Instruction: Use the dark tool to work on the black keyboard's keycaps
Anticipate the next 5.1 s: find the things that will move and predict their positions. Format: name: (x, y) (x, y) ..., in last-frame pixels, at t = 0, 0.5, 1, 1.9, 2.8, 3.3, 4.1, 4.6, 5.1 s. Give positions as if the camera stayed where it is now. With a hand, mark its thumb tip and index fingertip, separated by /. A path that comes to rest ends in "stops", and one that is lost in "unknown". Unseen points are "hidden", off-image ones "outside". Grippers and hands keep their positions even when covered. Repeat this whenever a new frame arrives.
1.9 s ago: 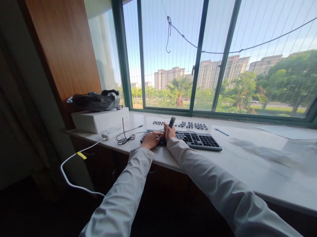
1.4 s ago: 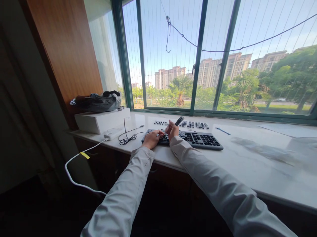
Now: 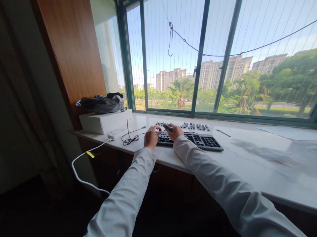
dark handheld tool: (167, 127) (202, 144) (204, 151) (203, 152) (202, 153) (203, 148) (210, 139) (214, 139) (196, 117)
small black keycap: (159, 132) (160, 130) (164, 121) hidden hidden hidden hidden hidden hidden
left hand: (160, 131)/(161, 129) (161, 131)/(161, 128) (165, 121)/(164, 119) (170, 123)/(169, 122) (169, 124)/(169, 123) (167, 119)/(168, 119) (169, 129)/(167, 130) (171, 138)/(170, 138) (171, 138)/(170, 139)
right hand: (165, 128)/(167, 127) (203, 142)/(202, 140) (205, 148)/(203, 148) (206, 147)/(207, 150) (205, 147)/(206, 151) (207, 144)/(205, 147) (214, 140)/(211, 138) (215, 140)/(212, 137) (187, 118)/(188, 123)

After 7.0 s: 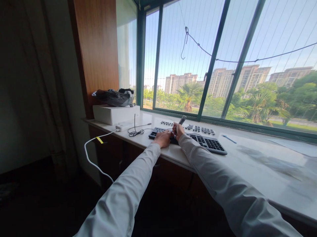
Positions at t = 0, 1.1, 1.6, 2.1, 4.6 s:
dark handheld tool: (181, 122) (185, 122) (183, 122) hidden (192, 117)

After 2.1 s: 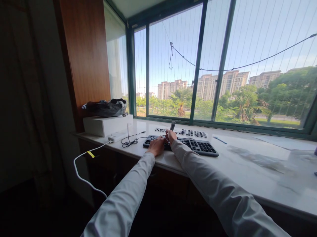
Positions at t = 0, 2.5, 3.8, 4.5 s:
dark handheld tool: hidden (183, 123) (200, 154) (197, 158)
left hand: (162, 143)/(166, 143) (164, 140)/(165, 139) (167, 139)/(166, 137) (169, 124)/(167, 122)

